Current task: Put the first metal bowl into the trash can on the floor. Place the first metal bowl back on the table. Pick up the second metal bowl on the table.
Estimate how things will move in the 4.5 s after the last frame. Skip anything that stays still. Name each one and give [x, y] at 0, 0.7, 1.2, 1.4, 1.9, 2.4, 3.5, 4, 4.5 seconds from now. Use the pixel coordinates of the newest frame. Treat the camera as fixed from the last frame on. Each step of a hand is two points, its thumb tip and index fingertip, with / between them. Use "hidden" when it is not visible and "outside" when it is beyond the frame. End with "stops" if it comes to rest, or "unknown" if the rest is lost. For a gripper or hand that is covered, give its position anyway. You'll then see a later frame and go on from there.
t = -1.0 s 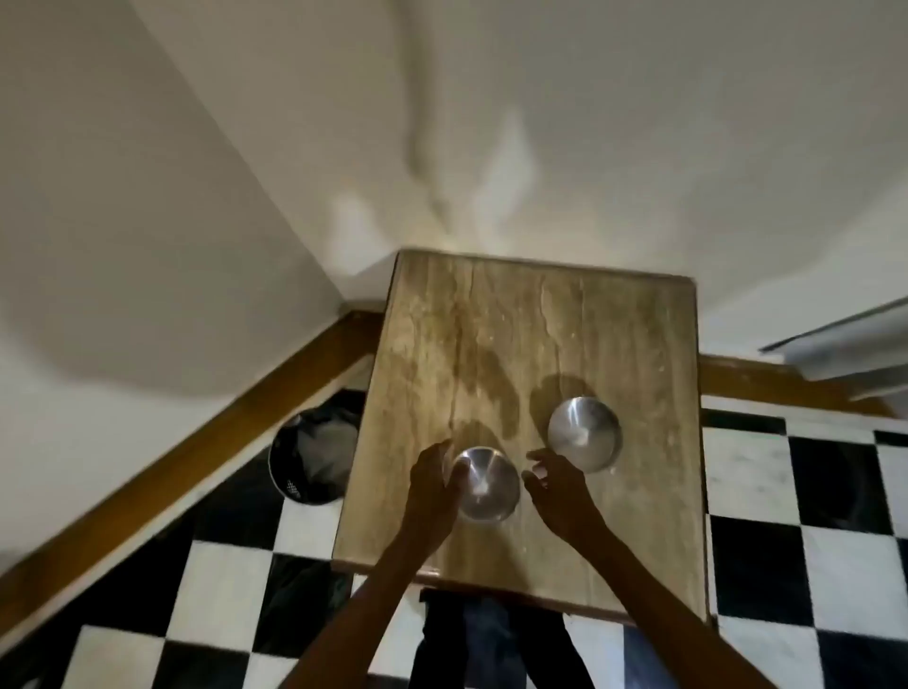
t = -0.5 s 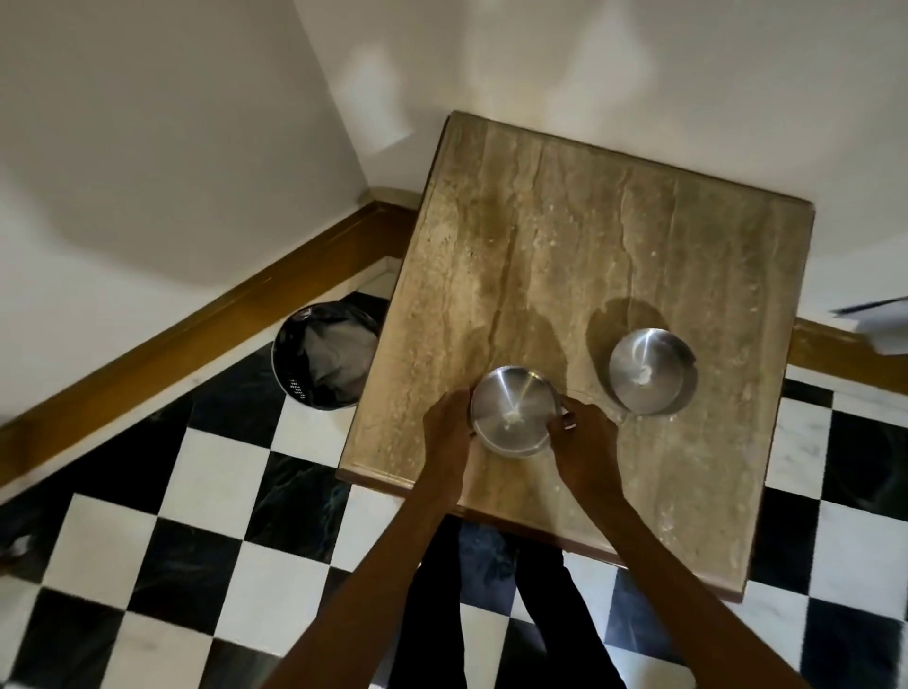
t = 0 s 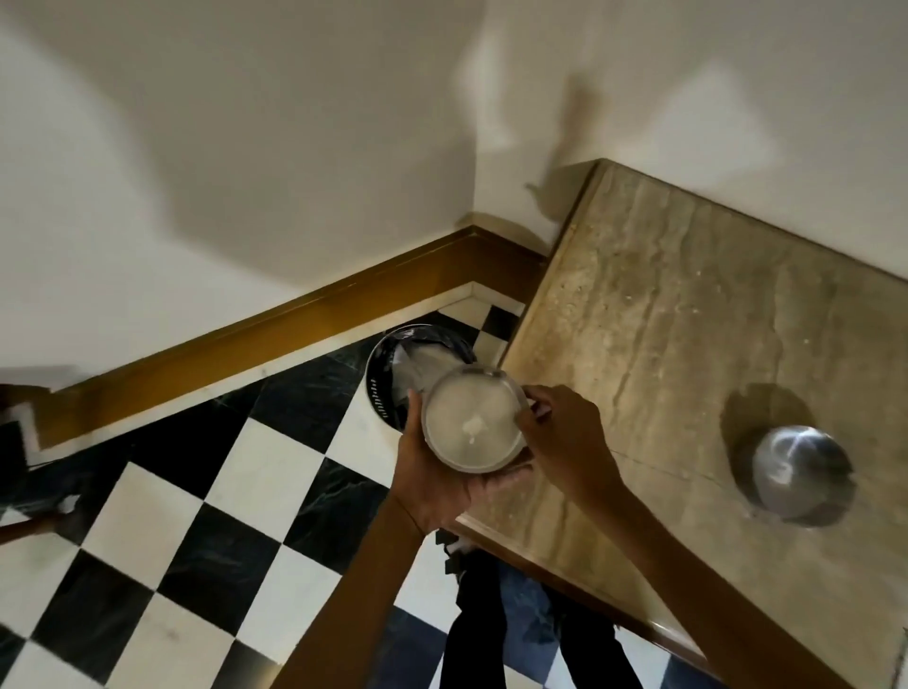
round steel bowl: [474, 419] [410, 360] [423, 357] [424, 358] [423, 366] [426, 371] [715, 300] [730, 288] [730, 288]
round steel bowl: [802, 476] [802, 476] [802, 476] [802, 476] [802, 476] [802, 476] [802, 476] [802, 476] [760, 476]
left hand: [427, 390]/[508, 405] [435, 378]/[399, 346] [445, 382]/[407, 325] [447, 380]/[407, 326] [450, 395]/[405, 335] [450, 393]/[407, 336] [704, 276]/[698, 278] [718, 279]/[717, 274] [732, 460]/[728, 460]
right hand: [524, 410]/[519, 401] [419, 363]/[425, 331] [409, 425]/[408, 361] [410, 425]/[409, 360] [407, 430]/[409, 368] [413, 435]/[413, 366] [769, 310]/[762, 299] [836, 357]/[832, 336] [836, 496]/[826, 485]

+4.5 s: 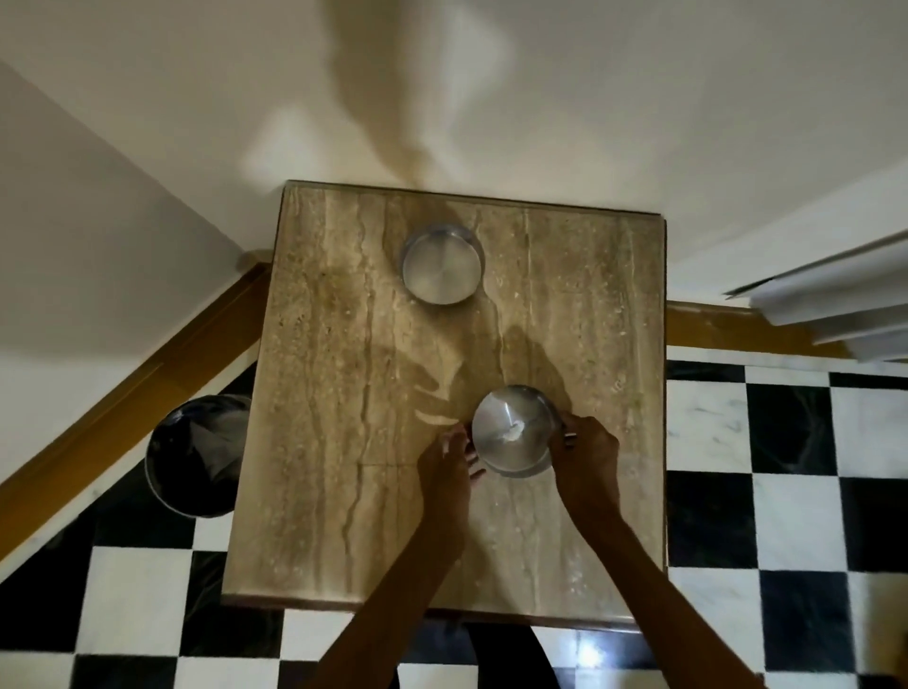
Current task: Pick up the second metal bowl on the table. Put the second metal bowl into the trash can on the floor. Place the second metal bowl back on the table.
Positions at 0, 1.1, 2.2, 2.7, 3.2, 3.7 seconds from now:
round steel bowl: [515, 430] [193, 460] [189, 457] [181, 458] [166, 469] [352, 434]
left hand: [465, 435]/[472, 432] [126, 446]/[156, 448] [188, 481]/[139, 434] [188, 484]/[133, 435] [173, 489]/[145, 448] [281, 423]/[323, 422]
right hand: [558, 431]/[553, 422] [189, 446]/[186, 434] [136, 542]/[128, 466] [129, 538]/[127, 458] [109, 515]/[123, 445] [377, 433]/[377, 404]

